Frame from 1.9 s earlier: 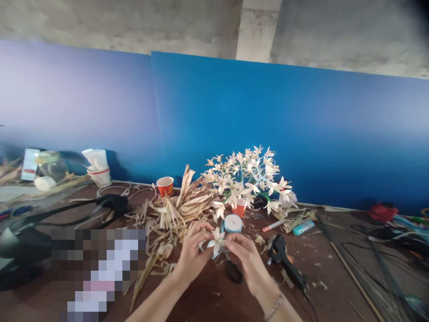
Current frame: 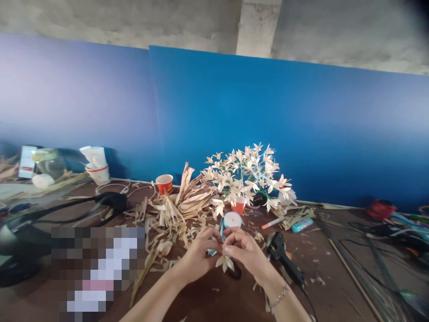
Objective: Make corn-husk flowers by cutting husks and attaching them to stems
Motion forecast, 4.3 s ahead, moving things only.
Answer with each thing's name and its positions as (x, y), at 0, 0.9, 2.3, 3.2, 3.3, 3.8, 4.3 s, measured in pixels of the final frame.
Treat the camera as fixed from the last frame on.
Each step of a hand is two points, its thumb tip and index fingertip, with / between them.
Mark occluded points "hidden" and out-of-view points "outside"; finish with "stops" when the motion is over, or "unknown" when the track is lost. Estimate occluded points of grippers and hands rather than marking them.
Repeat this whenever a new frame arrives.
small corn-husk flower: (225, 260) (219, 241) (236, 225) (233, 221) stops
left hand: (226, 255)/(226, 259) (220, 242)/(216, 245) (199, 220)/(199, 217) (175, 211)/(179, 207) (173, 210)/(177, 207) (172, 210)/(176, 205) (157, 209)/(157, 201)
right hand: (226, 249)/(225, 251) (230, 236)/(227, 241) (234, 226)/(233, 234) (238, 225)/(232, 227) (240, 221)/(235, 222) (242, 217)/(237, 218) (218, 243)/(211, 244)

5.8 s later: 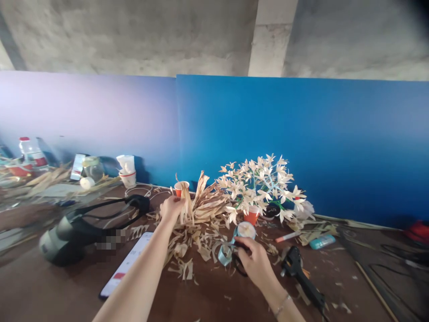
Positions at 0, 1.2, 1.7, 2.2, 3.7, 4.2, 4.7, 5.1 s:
black-handled scissors: (239, 262) (223, 257) (224, 257) (224, 255) (228, 254) (225, 261) stops
fan-shaped dried corn husk: (186, 204) (199, 221) (201, 226) (201, 227) (204, 228) stops
left hand: (184, 197)/(183, 200) (204, 222)/(200, 218) (207, 226)/(200, 223) (206, 225)/(202, 220) (212, 228)/(212, 230) (206, 220)/(202, 220) (210, 222)/(208, 222) (208, 220)/(208, 225)
right hand: (242, 249)/(233, 240) (219, 259)/(215, 257) (220, 257)/(216, 255) (218, 259)/(217, 257) (218, 255)/(220, 255) (218, 263)/(219, 264) (214, 268)/(218, 266) (215, 267)/(217, 267)

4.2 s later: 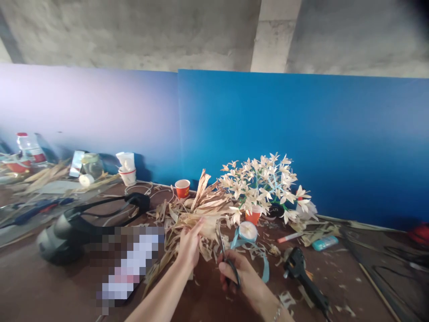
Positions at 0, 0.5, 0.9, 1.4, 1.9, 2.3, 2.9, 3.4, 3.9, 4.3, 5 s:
black-handled scissors: (227, 262) (226, 262) (225, 262) (226, 263) (226, 264) (227, 265) (226, 268) (227, 269) (226, 269) (226, 272) (227, 275)
fan-shaped dried corn husk: (205, 224) (208, 225) (208, 226) (209, 226) (209, 225) (210, 225) (210, 228) (210, 230) (207, 230) (209, 232) (210, 234)
left hand: (207, 220)/(203, 219) (212, 222)/(210, 222) (210, 220)/(209, 225) (211, 221)/(212, 224) (210, 221)/(212, 221) (211, 221)/(213, 223) (211, 223)/(213, 224) (212, 226)/(213, 228) (211, 223)/(211, 224) (212, 224)/(212, 227) (213, 228)/(213, 233)
right hand: (219, 264)/(220, 264) (216, 269)/(219, 267) (216, 268)/(218, 268) (219, 267)/(219, 266) (220, 270)/(220, 268) (219, 272)/(220, 271) (218, 276)/(220, 276) (218, 279)/(221, 279) (220, 281)/(219, 281) (220, 283)/(219, 283) (221, 287)/(220, 285)

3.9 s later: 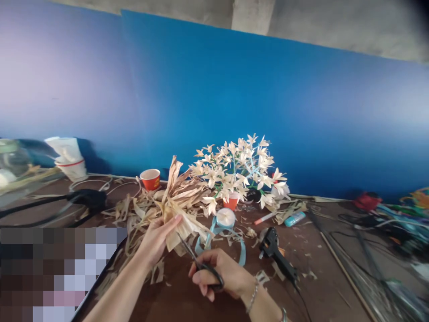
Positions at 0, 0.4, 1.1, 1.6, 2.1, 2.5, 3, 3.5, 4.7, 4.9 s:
black-handled scissors: (199, 263) (200, 265) (201, 268) (202, 266) (203, 262) (202, 261) (201, 262) (203, 264) (211, 256) (211, 255)
fan-shaped dried corn husk: (178, 224) (181, 226) (183, 228) (183, 227) (181, 219) (179, 215) (179, 217) (179, 218) (187, 227) (187, 227)
left hand: (182, 217)/(183, 217) (184, 217)/(184, 220) (185, 221)/(186, 226) (185, 222)/(186, 226) (184, 217)/(184, 221) (180, 214)/(176, 226) (179, 216)/(173, 231) (180, 215)/(177, 226) (192, 221)/(194, 222) (193, 221)/(193, 224)
right hand: (192, 278)/(192, 277) (193, 280)/(192, 278) (194, 283)/(193, 279) (195, 281)/(195, 280) (194, 274)/(197, 273) (190, 272)/(195, 270) (187, 274)/(193, 266) (186, 272)/(192, 268) (207, 270)/(207, 268) (205, 269)/(207, 267)

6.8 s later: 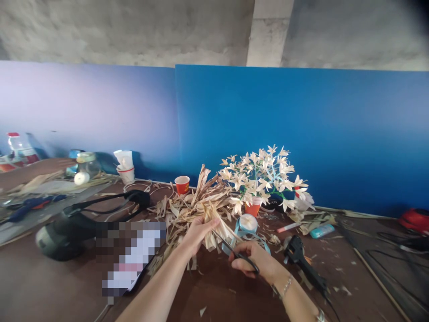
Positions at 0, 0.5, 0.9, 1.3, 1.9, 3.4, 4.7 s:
fan-shaped dried corn husk: (214, 224) (214, 223) (214, 221) (213, 220) (210, 217) (213, 219) (213, 224)
left hand: (218, 220)/(219, 223) (217, 218)/(218, 220) (217, 216)/(219, 219) (215, 215)/(216, 220) (211, 211)/(211, 213) (213, 214)/(215, 218) (217, 217)/(217, 220)
right hand: (232, 264)/(232, 263) (232, 263)/(232, 262) (230, 260)/(231, 259) (227, 258)/(229, 257) (231, 259)/(232, 257) (228, 253)/(231, 254) (233, 259)/(235, 258)

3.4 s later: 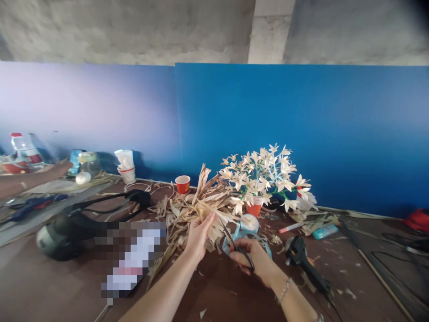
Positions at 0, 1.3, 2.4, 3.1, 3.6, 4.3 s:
left hand: (214, 214)/(216, 218) (217, 217)/(218, 220) (221, 226)/(221, 225) (217, 218)/(219, 221) (215, 218)/(214, 229) (213, 217)/(214, 226)
right hand: (229, 254)/(231, 254) (234, 260)/(236, 259) (238, 268)/(237, 265) (231, 260)/(232, 258) (228, 260)/(230, 259) (227, 260)/(228, 258)

